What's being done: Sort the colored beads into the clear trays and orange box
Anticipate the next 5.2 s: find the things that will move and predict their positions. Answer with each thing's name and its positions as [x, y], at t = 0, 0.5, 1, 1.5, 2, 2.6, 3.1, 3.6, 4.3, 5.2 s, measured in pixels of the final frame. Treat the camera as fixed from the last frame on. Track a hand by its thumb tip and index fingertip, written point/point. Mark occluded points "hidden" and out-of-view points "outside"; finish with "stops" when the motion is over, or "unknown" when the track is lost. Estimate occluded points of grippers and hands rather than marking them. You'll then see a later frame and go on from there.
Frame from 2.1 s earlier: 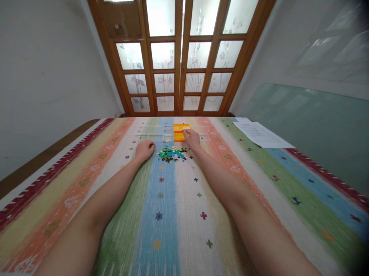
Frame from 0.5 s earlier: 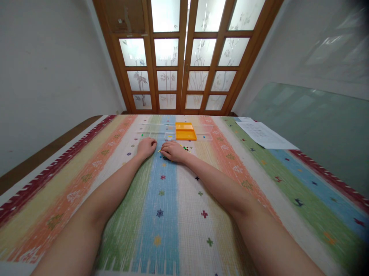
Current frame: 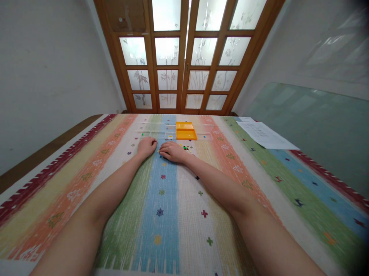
left hand: [156, 143]/[157, 144] [155, 143]/[156, 144] [156, 143]/[157, 144] [155, 149]/[160, 148] [158, 150]/[159, 150] [161, 145]/[160, 145] [166, 144]/[166, 144] [161, 147]/[162, 147] [165, 148]/[163, 148] [159, 146]/[160, 146]
right hand: [160, 154]/[159, 155] [160, 154]/[160, 155] [172, 137]/[169, 139] [176, 135]/[174, 131] [178, 135]/[176, 134] [176, 138]/[173, 138] [167, 145]/[168, 145] [188, 130]/[187, 133] [179, 137]/[179, 138] [171, 144]/[171, 143]

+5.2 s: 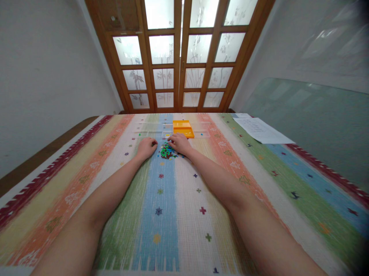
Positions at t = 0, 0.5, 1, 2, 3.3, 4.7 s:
small green bead: [156, 143] [146, 136] [140, 134] [140, 134] hidden hidden
left hand: [156, 145]/[157, 145] [146, 138]/[147, 136] [138, 135]/[139, 131] [158, 146]/[161, 145] [154, 133]/[155, 132] [173, 144]/[173, 143]
right hand: [168, 143]/[168, 142] [166, 148]/[165, 148] [165, 148]/[164, 148] [168, 141]/[167, 141] [184, 143]/[182, 146] [182, 144]/[179, 145]

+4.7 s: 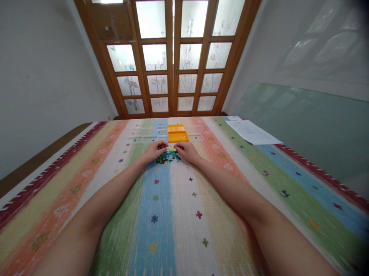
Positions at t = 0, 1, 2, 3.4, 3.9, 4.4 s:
right hand: [176, 148]/[174, 149] [187, 134]/[187, 135] [173, 147]/[173, 147] [177, 144]/[175, 146] [173, 149]/[174, 151] [172, 147]/[170, 148]

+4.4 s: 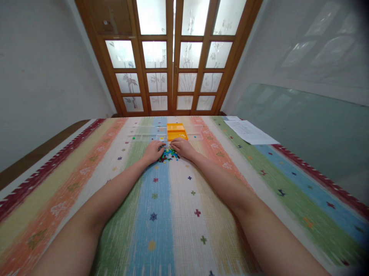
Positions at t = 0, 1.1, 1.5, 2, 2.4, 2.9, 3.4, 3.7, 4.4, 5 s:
left hand: [164, 148]/[167, 146] [161, 142]/[164, 139] [159, 140]/[160, 133] [157, 143]/[160, 138] [158, 144]/[161, 143] [166, 147]/[169, 145] [164, 145]/[167, 144] [160, 142]/[163, 139] [156, 144]/[160, 138] [157, 146]/[162, 145]
right hand: [171, 146]/[169, 147] [172, 144]/[169, 143] [172, 144]/[169, 145] [166, 162]/[166, 162] [167, 154]/[167, 155] [170, 145]/[171, 146] [171, 144]/[171, 144] [173, 143]/[172, 144] [169, 149]/[168, 151] [166, 157]/[165, 157]

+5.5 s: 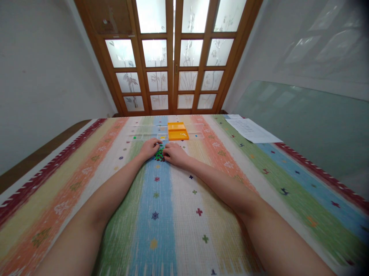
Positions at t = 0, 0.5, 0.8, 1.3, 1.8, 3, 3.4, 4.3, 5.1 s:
right hand: [164, 157]/[165, 158] [166, 156]/[165, 157] [165, 158]/[164, 159] [168, 151]/[167, 152] [170, 135]/[169, 136] [167, 147]/[166, 147] [168, 141]/[168, 140] [168, 137]/[166, 134] [170, 136]/[167, 136]

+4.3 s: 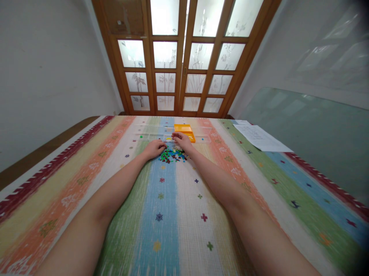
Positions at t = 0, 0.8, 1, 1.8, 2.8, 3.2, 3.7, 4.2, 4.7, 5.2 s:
left hand: [165, 148]/[167, 149] [164, 148]/[166, 147] [163, 148]/[165, 147] [152, 135]/[152, 135] [142, 135]/[143, 133] [146, 139]/[144, 134] stops
right hand: [174, 138]/[172, 135] [176, 138]/[173, 137] [176, 138]/[173, 138] [175, 139]/[172, 138] [174, 145]/[173, 146] [173, 147]/[174, 148] [173, 145]/[173, 146] [172, 143]/[172, 145] [176, 145]/[174, 146] [178, 148]/[176, 148]

